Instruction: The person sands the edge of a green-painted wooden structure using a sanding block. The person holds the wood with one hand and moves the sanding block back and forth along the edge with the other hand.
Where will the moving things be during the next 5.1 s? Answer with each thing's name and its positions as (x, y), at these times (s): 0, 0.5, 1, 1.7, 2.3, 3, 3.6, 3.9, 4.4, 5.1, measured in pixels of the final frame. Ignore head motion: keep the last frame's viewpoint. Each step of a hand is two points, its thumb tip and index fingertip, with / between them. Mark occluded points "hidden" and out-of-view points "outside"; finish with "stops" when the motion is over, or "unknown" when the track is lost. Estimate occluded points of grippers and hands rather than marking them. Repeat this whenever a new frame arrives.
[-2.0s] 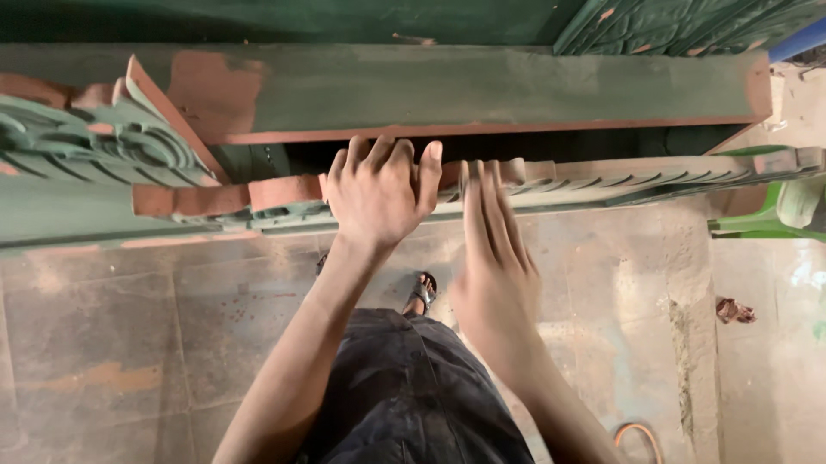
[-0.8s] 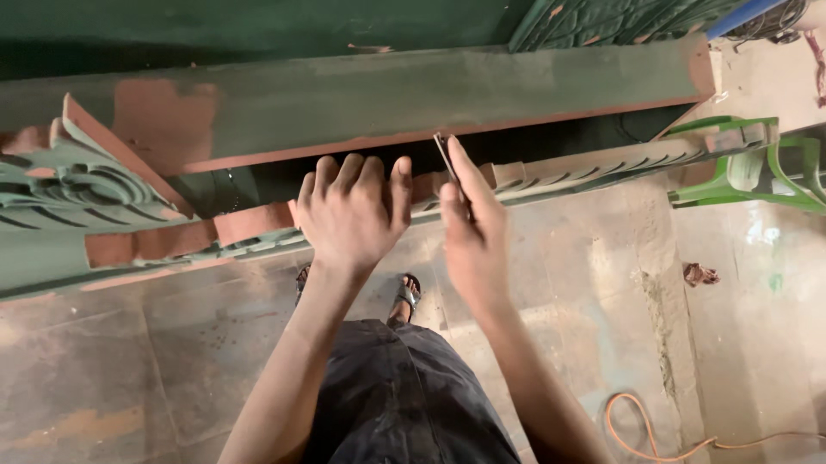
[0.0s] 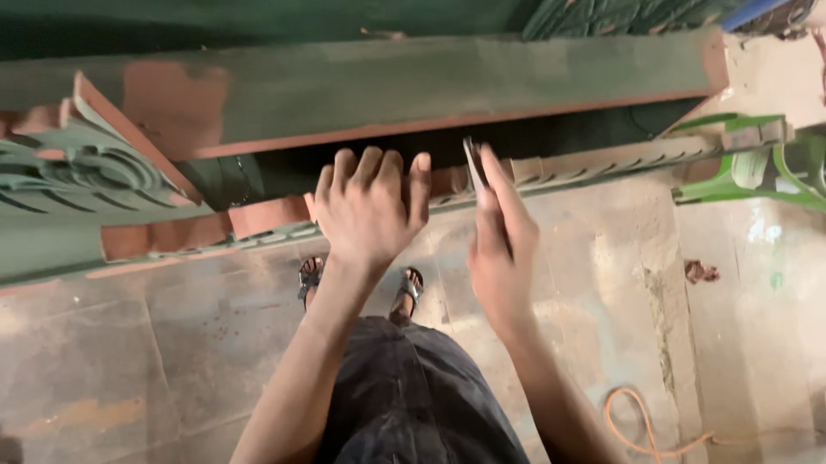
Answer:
folded grey sandpaper block: (476, 174) (448, 142) (460, 260) (443, 148) (457, 169) (423, 163) (458, 241) (415, 197) (430, 162) (410, 168)
carved green wooden hinged panel: (458, 191) (465, 188) (464, 193) (458, 179) (448, 187) (447, 181) (453, 175) (469, 186) (462, 182) (442, 175)
left hand: (420, 154)/(397, 176) (415, 163)/(397, 177) (415, 169)/(401, 178) (408, 155)/(395, 163) (403, 142)/(390, 162) (404, 141)/(400, 138) (431, 206)/(424, 141) (429, 197)/(431, 173) (422, 203)/(405, 154) (428, 206)/(394, 160)
right hand: (484, 190)/(483, 147) (456, 198)/(468, 149) (485, 244)/(479, 199) (445, 173)/(452, 123) (459, 197)/(472, 143) (430, 188)/(432, 131) (452, 244)/(443, 237) (479, 162)/(468, 155) (496, 104)/(491, 131) (458, 125)/(468, 150)

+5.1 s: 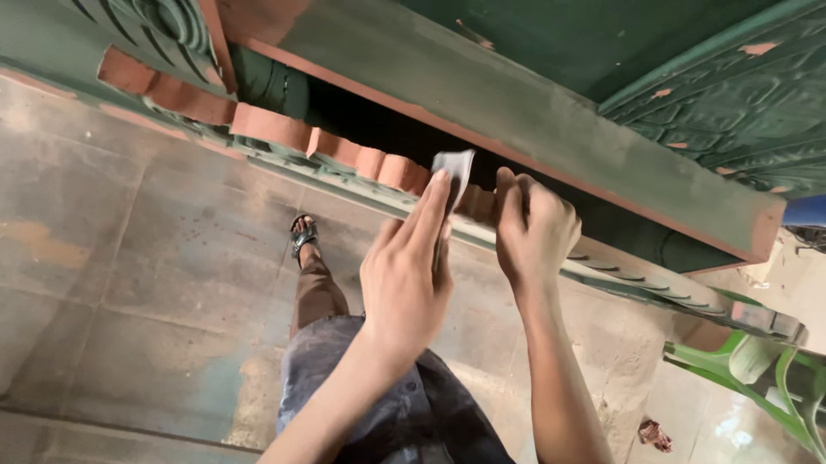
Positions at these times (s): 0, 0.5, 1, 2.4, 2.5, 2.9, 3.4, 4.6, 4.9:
folded grey sandpaper block: (448, 187) (465, 172) (424, 240) (470, 194) (474, 179) (445, 225) (478, 179) (465, 191) (446, 267)
left hand: (441, 230)/(439, 171) (451, 228)/(445, 165) (410, 297)/(412, 237) (473, 242)/(465, 181) (474, 237)/(466, 175) (436, 277)/(440, 223) (478, 209)/(475, 149) (465, 231)/(464, 168) (433, 297)/(445, 236)
right hand: (514, 179)/(508, 206) (511, 191)/(509, 206) (514, 178)/(508, 190) (509, 175)/(512, 203) (512, 176)/(514, 199) (504, 159)/(513, 191) (513, 166)/(511, 188) (510, 164)/(511, 180) (519, 160)/(521, 181)

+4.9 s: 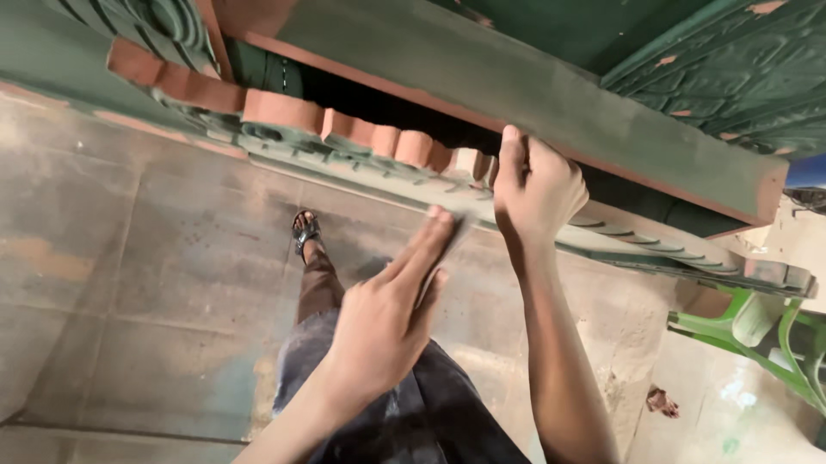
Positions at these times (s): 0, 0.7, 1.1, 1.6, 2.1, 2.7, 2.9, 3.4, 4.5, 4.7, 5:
folded grey sandpaper block: (445, 245) (480, 152) (439, 219) (468, 178) (425, 235) (475, 178) (465, 186) (472, 170) (588, 172) (521, 178) (505, 110)
carved green wooden hinged panel: (471, 183) (473, 192) (466, 198) (476, 197) (474, 198) (486, 199) (480, 199) (485, 196) (502, 178) (500, 170) (502, 157)
left hand: (435, 277)/(441, 214) (472, 202)/(468, 141) (440, 278)/(436, 215) (470, 234)/(470, 173) (423, 295)/(419, 235) (456, 246)/(488, 175) (438, 266)/(463, 193) (462, 218)/(462, 152) (434, 168)/(419, 86) (416, 165)/(402, 114) (416, 166)/(398, 125)
right hand: (507, 133)/(511, 155) (510, 147)/(509, 176) (507, 155)/(515, 193) (527, 143)/(513, 183) (530, 139)/(516, 182) (539, 143)/(515, 173) (541, 134)/(521, 170) (536, 133)/(519, 170) (580, 158)/(586, 162) (526, 162)/(546, 190) (492, 117)/(506, 148)

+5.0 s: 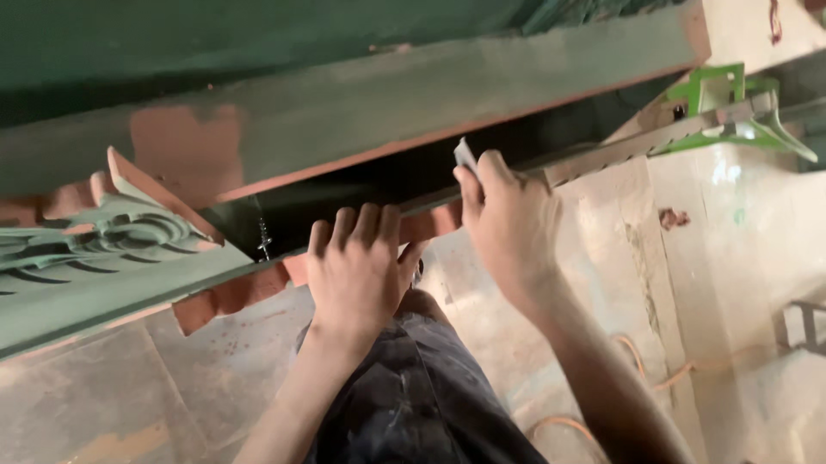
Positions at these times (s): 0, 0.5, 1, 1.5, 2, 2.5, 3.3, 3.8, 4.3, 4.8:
folded grey sandpaper block: (469, 162) (481, 189) (476, 189) (486, 273) (481, 236) (468, 223) (480, 198) (482, 185) (457, 179) (476, 197)
right hand: (461, 173)/(487, 194) (475, 193)/(494, 210) (472, 200)/(490, 212) (483, 281)/(495, 279) (479, 258)/(485, 251) (465, 249)/(472, 256) (482, 216)/(492, 201) (482, 214)/(491, 226) (465, 206)/(470, 216) (473, 214)/(480, 224)

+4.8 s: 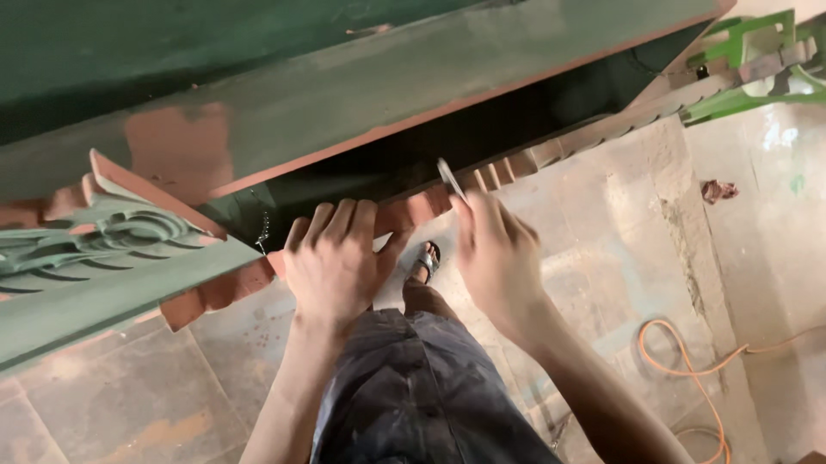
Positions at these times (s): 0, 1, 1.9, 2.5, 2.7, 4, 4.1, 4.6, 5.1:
folded grey sandpaper block: (453, 182) (453, 181) (433, 198) (434, 212) (431, 186) (439, 200) (423, 169) (425, 197) (425, 199)
right hand: (453, 199)/(462, 208) (458, 198)/(463, 203) (440, 220)/(450, 176) (431, 209)/(443, 152) (431, 226)/(442, 173) (438, 217)/(440, 163) (439, 203)/(442, 154) (429, 222)/(430, 170) (433, 233)/(432, 182)

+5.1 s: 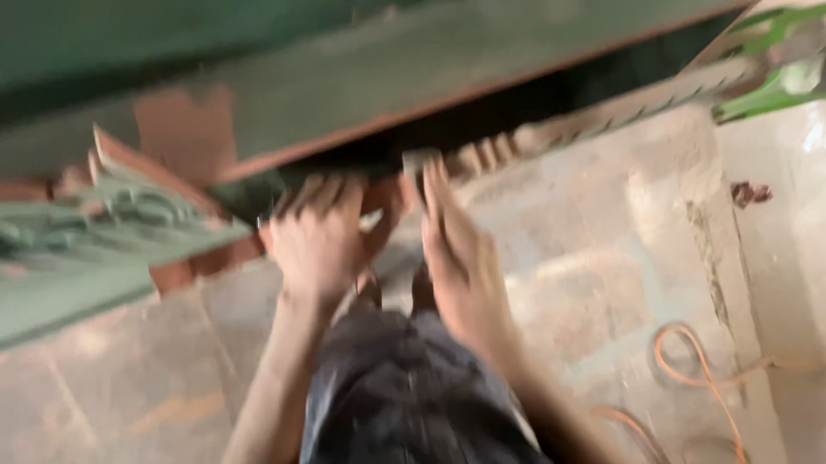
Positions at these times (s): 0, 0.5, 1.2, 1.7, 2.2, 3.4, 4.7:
folded grey sandpaper block: (419, 183) (410, 160) (440, 199) (404, 148) (403, 155) (435, 164) (497, 239)
left hand: (389, 199)/(359, 195) (394, 206)/(360, 199) (392, 193)/(363, 176) (396, 202)/(367, 198) (400, 203)/(368, 195) (402, 205)/(367, 202) (408, 205)/(366, 192)
right hand: (425, 218)/(428, 166) (432, 207)/(430, 164) (468, 182)/(432, 151) (418, 192)/(425, 143) (412, 224)/(421, 167) (451, 234)/(436, 144) (508, 288)/(488, 230)

